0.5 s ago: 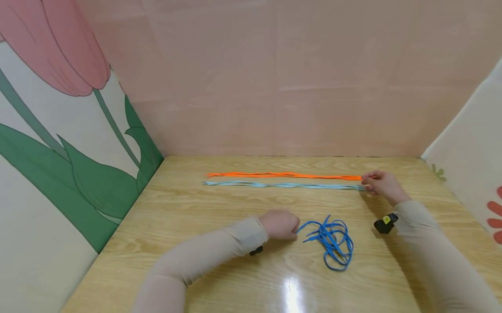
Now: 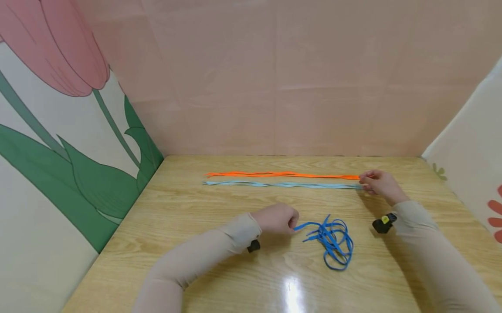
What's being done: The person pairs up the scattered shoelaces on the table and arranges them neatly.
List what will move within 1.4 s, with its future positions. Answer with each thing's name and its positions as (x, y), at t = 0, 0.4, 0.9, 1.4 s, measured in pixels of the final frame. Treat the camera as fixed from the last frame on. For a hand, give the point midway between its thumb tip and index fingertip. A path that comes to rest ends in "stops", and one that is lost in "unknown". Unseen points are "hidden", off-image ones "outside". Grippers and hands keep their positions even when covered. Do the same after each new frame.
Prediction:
blue shoelace: (333, 235) (332, 229) (312, 220) (307, 220)
left hand: (300, 231) (300, 194) (258, 155) (253, 163)
right hand: (370, 177) (369, 172) (368, 172) (342, 179)

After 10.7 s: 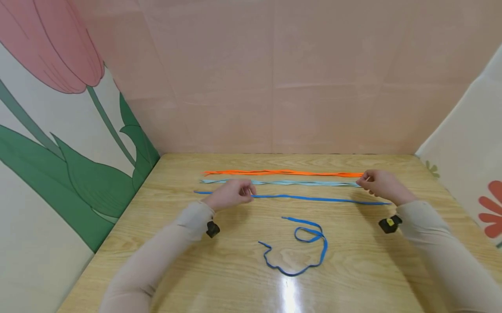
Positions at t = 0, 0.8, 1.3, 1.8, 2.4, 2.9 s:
blue shoelace: (324, 255) (324, 254) (322, 249) (322, 252) (307, 248) (295, 181)
left hand: (263, 199) (274, 243) (275, 227) (274, 228) (265, 204) (208, 146)
right hand: (367, 184) (365, 185) (327, 187) (299, 220) (312, 194) (424, 136)

